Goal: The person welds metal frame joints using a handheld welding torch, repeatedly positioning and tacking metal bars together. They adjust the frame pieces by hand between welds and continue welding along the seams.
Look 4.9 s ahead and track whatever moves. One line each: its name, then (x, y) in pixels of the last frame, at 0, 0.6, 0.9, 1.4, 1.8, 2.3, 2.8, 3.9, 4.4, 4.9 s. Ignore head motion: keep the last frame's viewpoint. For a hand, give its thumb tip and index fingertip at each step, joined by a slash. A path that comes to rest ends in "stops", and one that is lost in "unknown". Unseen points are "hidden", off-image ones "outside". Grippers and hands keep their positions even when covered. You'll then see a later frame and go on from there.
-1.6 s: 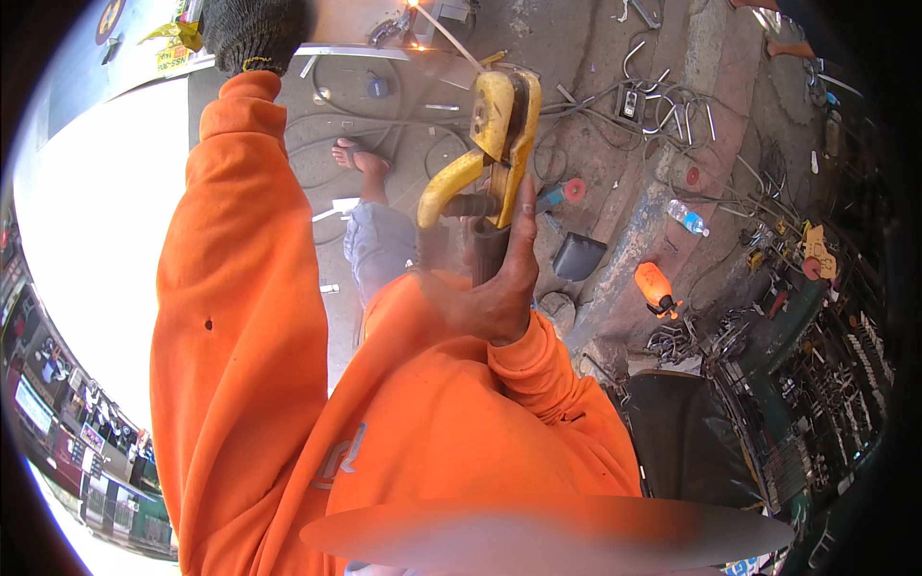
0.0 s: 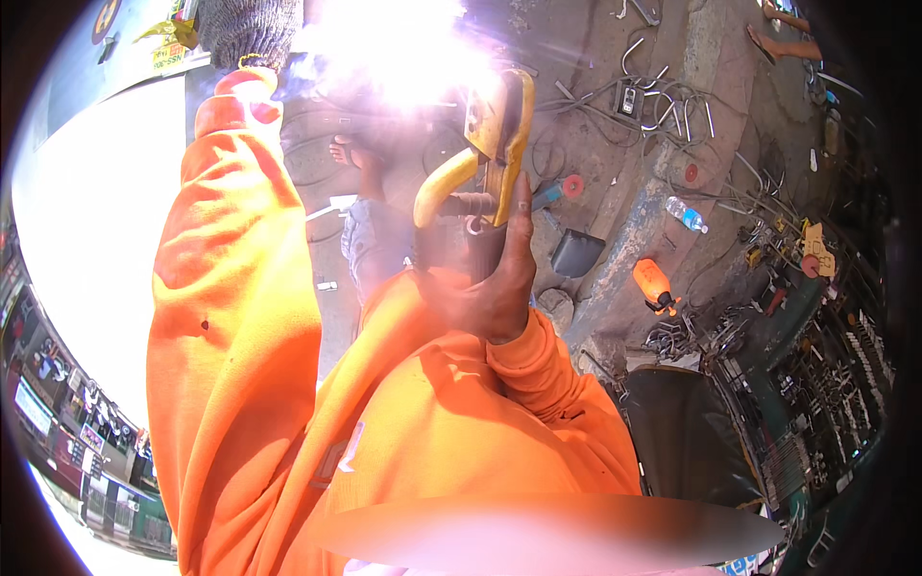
right hand: (415, 265)/(514, 168) (419, 263)/(525, 175) (414, 266)/(519, 174) (405, 281)/(517, 186) (408, 269)/(514, 179) (409, 263)/(513, 174) (400, 273)/(504, 176) (408, 266)/(508, 175) (398, 275)/(508, 180) (410, 269)/(509, 177)

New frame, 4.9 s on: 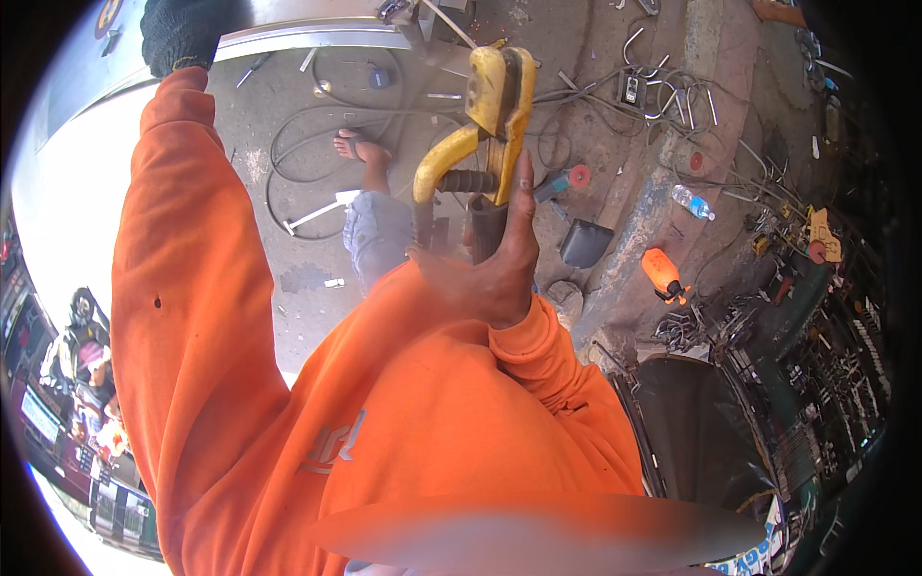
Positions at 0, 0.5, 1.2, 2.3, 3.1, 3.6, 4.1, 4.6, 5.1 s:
yellow electrode holder with rod: (493, 134) (499, 138) (491, 134) (490, 135) (500, 131) (491, 133) (516, 138) (565, 169) (490, 155)
left hand: outside outside outside outside outside outside outside outside (422, 217)/(425, 204)
right hand: (425, 250)/(525, 152) (416, 249)/(524, 154) (420, 250)/(521, 153) (422, 250)/(522, 154) (416, 252)/(523, 152) (416, 251)/(516, 155) (427, 255)/(540, 155) (469, 249)/(580, 162) (464, 193)/(466, 177)

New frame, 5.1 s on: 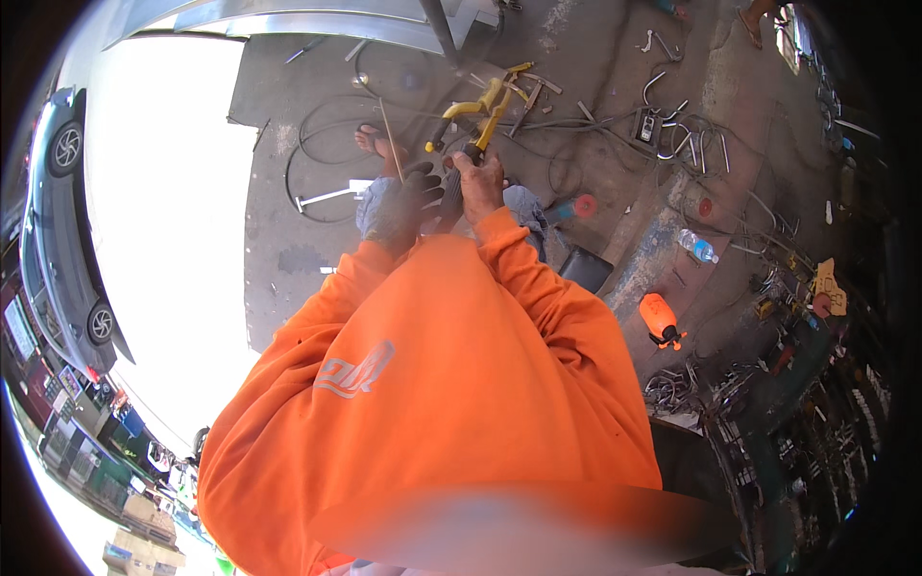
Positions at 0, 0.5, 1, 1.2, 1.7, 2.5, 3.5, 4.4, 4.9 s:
yellow electrode holder with rod: (484, 122) (361, 177) (363, 151) (363, 153) (368, 146) (332, 134) (343, 147) stops
metal chipping hammer: (526, 109) (526, 109) (526, 109) (532, 102) (619, 102) outside outside outside outside
thin filler welding rod: (390, 138) (329, 190) (331, 168) (330, 168) (331, 158) (308, 181) (322, 191) stops
left hand: (412, 170)/(419, 167) (345, 200)/(363, 203) (373, 172)/(379, 173) (374, 168)/(382, 168) (365, 163)/(381, 165) (343, 159)/(363, 147) (355, 173)/(376, 160) (357, 179)/(376, 168) (357, 179)/(378, 168)
right hand: (454, 151)/(461, 143) (491, 179)/(492, 178) (510, 126)/(534, 129) (524, 124)/(539, 128) (588, 138)/(588, 135) (553, 48)/(554, 38) (498, 29)/(506, 26) (500, 20)/(508, 19) (497, 14)/(510, 13)

